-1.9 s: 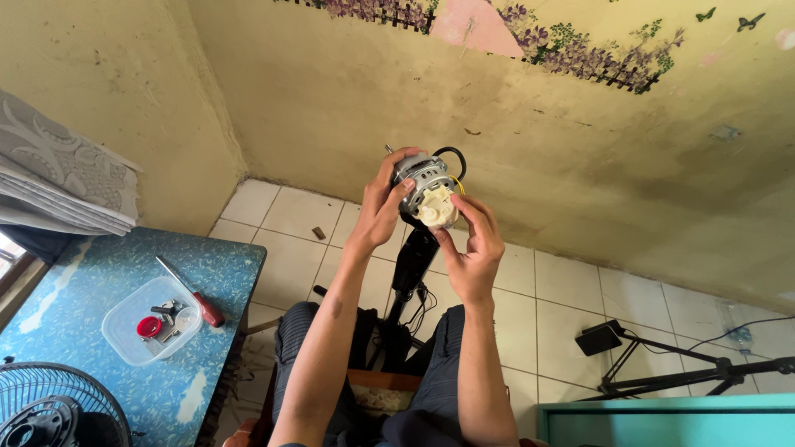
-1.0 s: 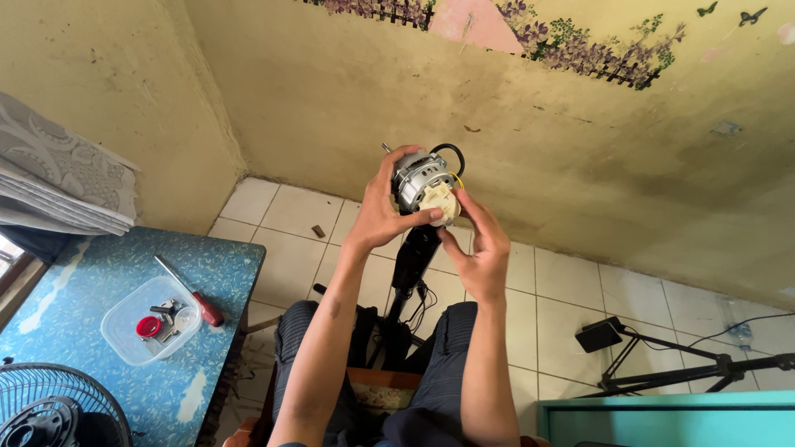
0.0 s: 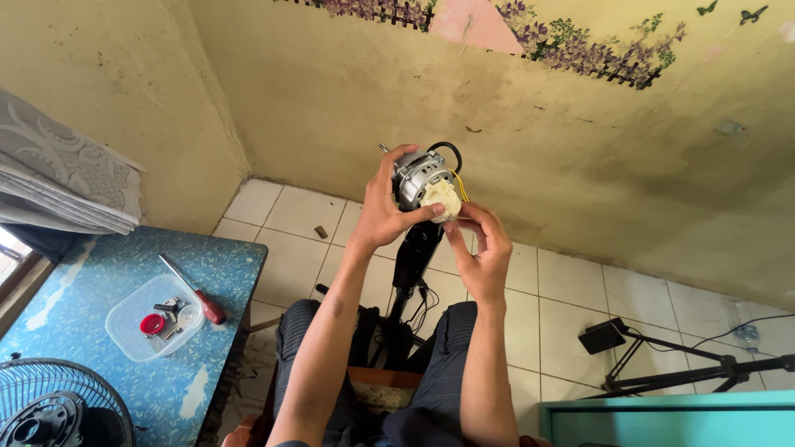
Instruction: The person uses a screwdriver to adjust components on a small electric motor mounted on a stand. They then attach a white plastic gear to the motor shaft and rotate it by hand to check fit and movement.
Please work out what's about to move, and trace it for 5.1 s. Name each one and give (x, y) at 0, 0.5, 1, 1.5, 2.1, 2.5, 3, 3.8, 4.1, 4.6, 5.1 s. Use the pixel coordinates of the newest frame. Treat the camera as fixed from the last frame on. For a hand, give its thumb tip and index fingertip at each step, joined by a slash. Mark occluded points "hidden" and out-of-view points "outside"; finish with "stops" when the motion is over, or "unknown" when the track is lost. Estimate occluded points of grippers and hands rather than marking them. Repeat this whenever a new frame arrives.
white plastic gear housing: (441, 201) (424, 205) (415, 207) (438, 199) (454, 188) (454, 188) (458, 187) (458, 186) (457, 186) (457, 190) (469, 196)
left hand: (441, 209)/(414, 148) (417, 212)/(415, 149) (402, 212)/(413, 147) (436, 214)/(408, 145) (432, 210)/(401, 145) (432, 210)/(402, 146) (432, 209)/(403, 148) (431, 209)/(400, 147) stops
right hand: (446, 225)/(459, 204) (433, 229)/(441, 215) (424, 228)/(431, 218) (426, 226)/(459, 194) (454, 208)/(473, 177) (443, 210)/(471, 173) (451, 203)/(471, 170) (453, 203)/(477, 169) (448, 203)/(472, 171) (451, 206)/(473, 175) (463, 205)/(484, 186)

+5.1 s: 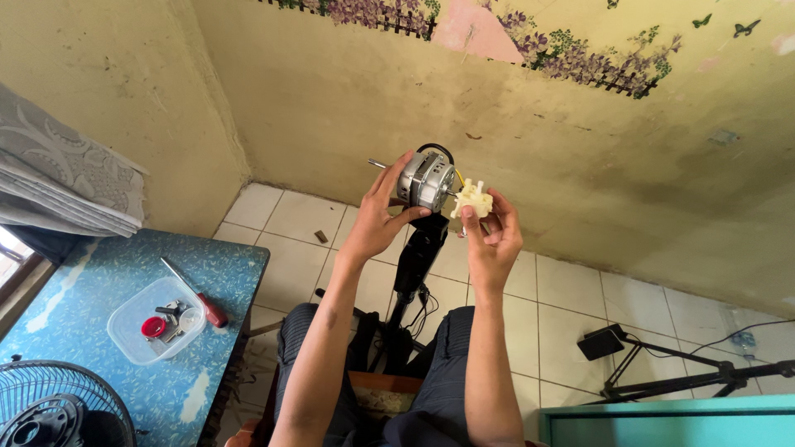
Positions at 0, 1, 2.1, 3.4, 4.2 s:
white plastic gear housing: (473, 201) (455, 199) (455, 200) (455, 206) (450, 207)
right hand: (467, 210)/(488, 192) (445, 214)/(471, 185) (443, 215)/(470, 186) (441, 225)/(472, 193) (437, 226)/(466, 193)

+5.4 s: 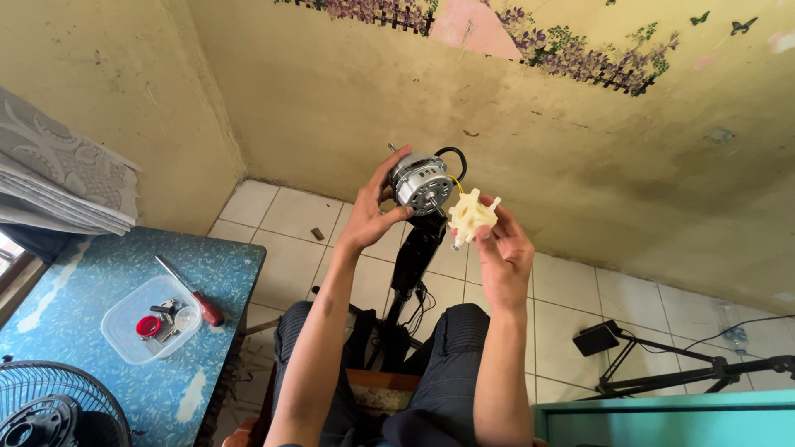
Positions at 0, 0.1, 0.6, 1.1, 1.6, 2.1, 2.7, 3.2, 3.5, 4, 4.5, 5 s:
white plastic gear housing: (473, 215) (469, 215) (482, 215) (485, 219) (483, 206) (466, 201) (455, 197) (454, 199) (455, 198) (455, 198) stops
left hand: (408, 215)/(408, 149) (409, 215)/(407, 150) (425, 214)/(408, 153) (426, 214)/(407, 152) (428, 214)/(407, 152) (432, 213)/(406, 152) (429, 218)/(408, 152) (436, 214)/(408, 152) (434, 214)/(408, 152) (434, 214)/(408, 152) (432, 213)/(409, 152) (429, 219)/(409, 152)
right hand: (481, 230)/(482, 198) (491, 228)/(476, 197) (514, 219)/(487, 191) (513, 218)/(481, 186) (509, 213)/(497, 184) (467, 217)/(485, 192) (458, 208)/(471, 191) (461, 199)/(468, 193) (464, 195)/(467, 195) (467, 192)/(468, 198) (466, 190)/(468, 208) (462, 193)/(466, 211)

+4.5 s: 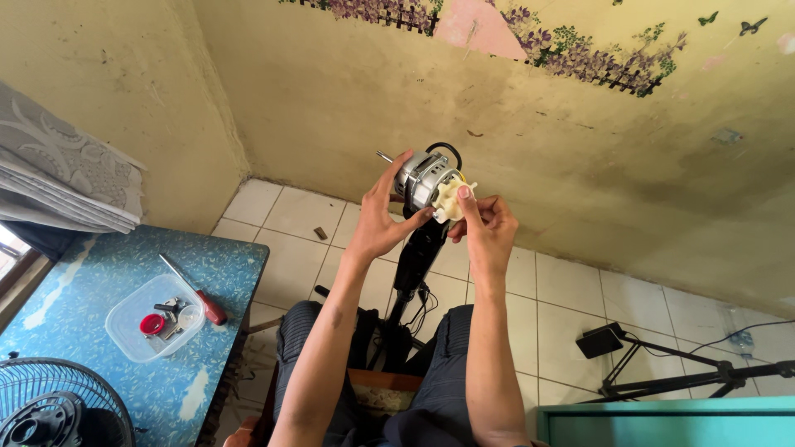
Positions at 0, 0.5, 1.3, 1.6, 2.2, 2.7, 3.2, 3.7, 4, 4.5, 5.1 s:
white plastic gear housing: (452, 199) (451, 199) (450, 200) (450, 198) (448, 200) (448, 200) (443, 202) (422, 213) stops
left hand: (433, 213)/(410, 151) (430, 219)/(410, 151) (434, 225)/(410, 148) (440, 235)/(409, 147) (436, 215)/(408, 149) (429, 212)/(408, 149) (419, 207)/(408, 148) (400, 206)/(413, 150) (403, 211)/(415, 151) (416, 202)/(418, 153) (423, 199)/(420, 153)
right hand: (467, 190)/(469, 209) (464, 193)/(468, 211) (449, 202)/(460, 196) (443, 214)/(464, 190) (440, 215)/(459, 191) (437, 221)/(469, 184) (439, 223)/(462, 190) (415, 233)/(443, 207) (415, 233)/(448, 216) (420, 234)/(458, 223) (419, 232)/(453, 222)

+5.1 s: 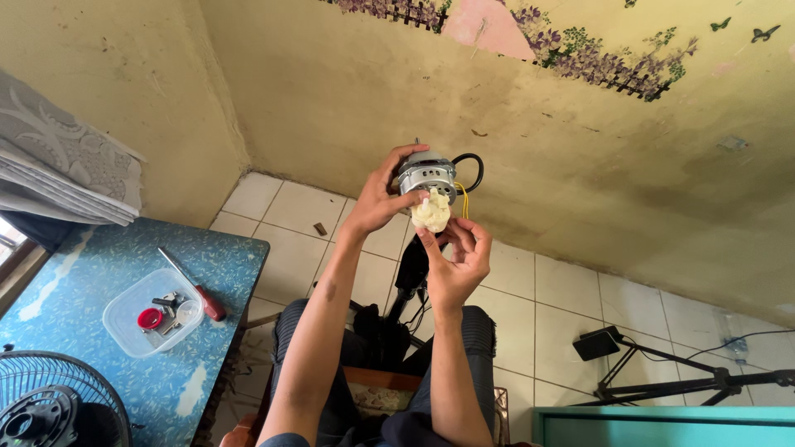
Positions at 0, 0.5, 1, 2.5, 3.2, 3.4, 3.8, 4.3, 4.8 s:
white plastic gear housing: (430, 212) (453, 200) (466, 187) (472, 177) (482, 172) (480, 165) (475, 162) (471, 163) (473, 180)
left hand: (427, 197)/(425, 149) (431, 170)/(417, 149) (438, 182)/(410, 156) (445, 181)/(410, 161) (440, 204)/(414, 150) (443, 205)/(415, 157) (447, 201)/(417, 154) (447, 202)/(415, 159) (431, 210)/(411, 159)
right hand: (423, 230)/(457, 220) (450, 218)/(474, 199) (464, 204)/(478, 180) (468, 193)/(478, 167) (475, 189)/(481, 159) (477, 183)/(483, 154) (474, 174)/(478, 146) (466, 179)/(475, 149) (471, 197)/(485, 172)

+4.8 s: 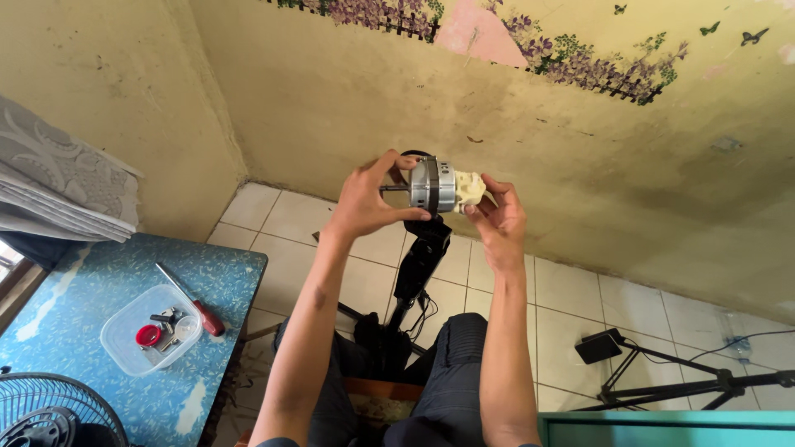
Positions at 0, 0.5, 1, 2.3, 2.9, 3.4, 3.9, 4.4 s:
white plastic gear housing: (468, 189) (435, 220) (417, 226) (433, 223) (438, 221) (436, 220) (425, 220) (423, 218)
left hand: (428, 219)/(407, 169) (412, 208)/(421, 160) (399, 171)/(425, 165) (406, 177)/(415, 168) (417, 187)/(417, 168) (416, 185)/(417, 167) (421, 242)/(415, 159) (424, 238)/(411, 162)
right hand: (467, 206)/(480, 181) (424, 241)/(458, 219) (405, 241)/(436, 225) (419, 241)/(440, 221) (437, 236)/(459, 204) (431, 233)/(454, 203) (420, 233)/(446, 208) (451, 248)/(472, 218)

